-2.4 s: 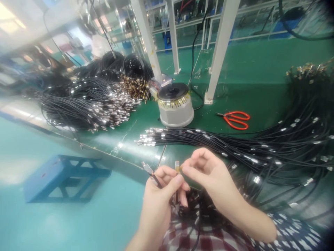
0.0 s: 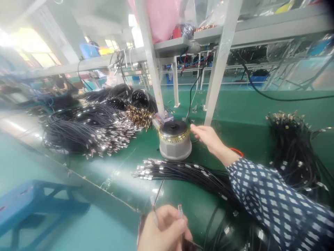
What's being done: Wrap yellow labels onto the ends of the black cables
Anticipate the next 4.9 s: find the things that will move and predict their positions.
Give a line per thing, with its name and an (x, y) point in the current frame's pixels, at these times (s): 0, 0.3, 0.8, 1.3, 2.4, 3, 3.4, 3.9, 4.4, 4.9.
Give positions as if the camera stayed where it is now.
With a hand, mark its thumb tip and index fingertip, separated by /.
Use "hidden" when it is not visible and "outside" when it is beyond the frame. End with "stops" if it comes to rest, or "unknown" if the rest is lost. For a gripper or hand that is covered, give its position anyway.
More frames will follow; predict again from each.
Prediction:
small bunch of black cables: (171, 227) (171, 227) (171, 229) (168, 230) (171, 246) (172, 247) (173, 245) (176, 248) outside (181, 241)
yellow label: hidden hidden hidden (187, 140) (186, 223) (184, 223) (183, 224) (187, 222) hidden hidden
yellow label: hidden hidden hidden hidden hidden hidden (189, 210) (186, 213) (183, 215) (184, 191)
left hand: (188, 217)/(181, 223) (188, 218)/(182, 224) (187, 218)/(181, 225) (186, 221)/(181, 224) (192, 230)/(188, 212) (185, 219)/(186, 214) (191, 229)/(183, 237) (192, 228)/(189, 238) (198, 243)/outside (206, 243)/outside
right hand: (191, 126)/(191, 129) (189, 126)/(189, 127) (191, 123)/(191, 127) (185, 149)/(187, 144) (186, 220)/(195, 228) (186, 219)/(195, 233) (187, 221)/(193, 231) (186, 218)/(194, 230) (187, 237)/(190, 237) (187, 208)/(184, 212)

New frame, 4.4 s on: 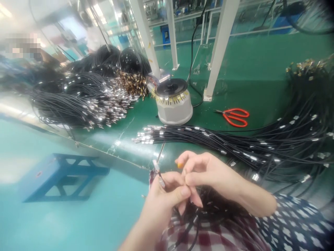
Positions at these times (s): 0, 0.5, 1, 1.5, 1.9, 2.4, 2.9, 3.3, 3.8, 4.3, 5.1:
small bunch of black cables: (173, 194) (178, 185) (184, 185) (184, 189) (184, 190) (184, 192) (181, 192) stops
yellow label: (180, 166) (180, 147) (183, 151) (186, 170) (186, 171) (186, 173) (182, 172) (180, 168) (181, 171) stops
left hand: (194, 185)/(193, 196) (202, 185)/(211, 203) (188, 175)/(190, 185) (186, 178)/(185, 166) (186, 178)/(186, 167) (187, 179)/(187, 168) (184, 171)/(183, 171) (184, 173)/(179, 182) (185, 174)/(179, 182) (185, 173)/(180, 185) (188, 175)/(182, 180)
right hand: (183, 181)/(186, 181) (183, 161)/(181, 164) (190, 162)/(191, 162) (187, 170)/(199, 165) (189, 171)/(201, 166) (190, 170)/(201, 167) (186, 171)/(199, 168) (190, 159)/(195, 159) (183, 170)/(192, 158) (185, 169)/(201, 160) (182, 170)/(199, 157)

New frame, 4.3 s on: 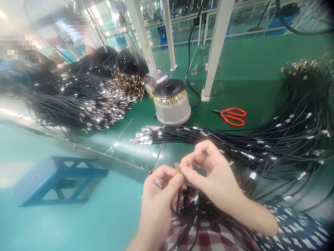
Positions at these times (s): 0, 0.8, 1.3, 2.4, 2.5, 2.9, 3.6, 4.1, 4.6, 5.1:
small bunch of black cables: (178, 192) (179, 193) (179, 192) hidden hidden (164, 171) (182, 195) (183, 194) (182, 194) (177, 191)
yellow label: hidden hidden hidden hidden hidden (174, 111) (184, 178) (182, 177) (180, 175) (179, 172)
right hand: (183, 169)/(198, 160) (180, 170)/(197, 156) (177, 172)/(188, 154) (182, 89)/(184, 96) (180, 91)/(183, 97) (174, 109)/(178, 113) (182, 182)/(191, 186) (183, 177)/(191, 183) (181, 173)/(188, 180) (184, 156)/(179, 166)

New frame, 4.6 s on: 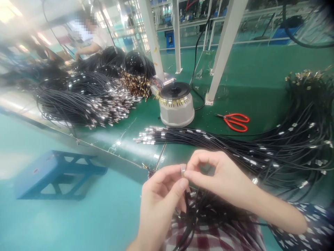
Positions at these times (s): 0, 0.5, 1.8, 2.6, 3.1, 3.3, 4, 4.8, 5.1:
small bunch of black cables: (185, 194) (181, 191) (186, 196) (170, 198) hidden hidden hidden hidden hidden
bunch of black cables with metal plugs: hidden hidden hidden hidden hidden hidden (200, 141) (158, 158) (157, 160)
left hand: (188, 178)/(186, 171) (180, 172)/(180, 169) (193, 183)/(185, 186) (171, 191)/(172, 197) (147, 191)/(155, 186) (173, 202)/(180, 199) (177, 178)/(179, 171) (179, 160)/(179, 141) (178, 161)/(178, 142)
right hand: (185, 174)/(192, 181) (189, 157)/(183, 167) (184, 175)/(192, 185) (192, 169)/(186, 174) (209, 155)/(213, 137) (211, 149)/(214, 134) (216, 152)/(212, 138) (202, 156)/(196, 151) (203, 162)/(194, 149)

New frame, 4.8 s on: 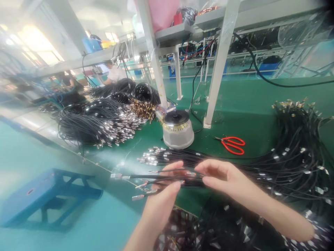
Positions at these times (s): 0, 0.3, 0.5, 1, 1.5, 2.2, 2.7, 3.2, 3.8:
bunch of black cables with metal plugs: (162, 180) (161, 182) (157, 184) (151, 188) (144, 192) (138, 199) (149, 201) (158, 202) (158, 190)
left hand: (180, 182)/(180, 164) (179, 183)/(179, 165) (174, 177)/(180, 166) (175, 175)/(183, 173) (177, 188)/(178, 181) unknown
right hand: (201, 179)/(196, 174) (202, 185)/(193, 172) (202, 181)/(192, 177) (200, 183)/(196, 187) (152, 184)/(148, 190) (120, 185)/(116, 173) (129, 194)/(121, 215) (143, 185)/(142, 197) (151, 206)/(161, 202)

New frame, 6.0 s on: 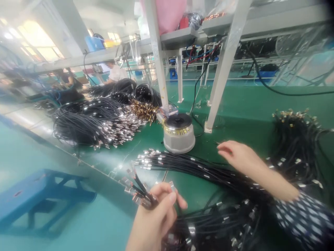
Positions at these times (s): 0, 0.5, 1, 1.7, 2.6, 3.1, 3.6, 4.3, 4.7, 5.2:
red-handled scissors: (235, 153) (235, 152) (294, 238) outside (245, 180) (236, 153) stops
bunch of black cables with metal plugs: (147, 198) (161, 198) (197, 246) outside (163, 196) (156, 193) (155, 195) (153, 199) (159, 208) (161, 211)
yellow label: hidden hidden hidden hidden hidden hidden hidden (189, 134) (196, 196) (193, 205)
left hand: (175, 191)/(175, 197) (197, 211)/(189, 212) (223, 228)/(225, 240) (223, 238)/outside (193, 198)/(193, 203) (186, 195)/(182, 203) (185, 195)/(180, 203) (183, 195)/(179, 206) (190, 203)/(187, 204) (194, 211)/(191, 201)
right hand: (221, 155)/(218, 157) (237, 154)/(229, 152) (267, 239)/(296, 236) (278, 238)/outside (220, 170)/(236, 179) (209, 139)/(208, 140) (186, 124)/(187, 127) (184, 143)/(190, 140) (196, 200)/(203, 208) (194, 204)/(203, 214)

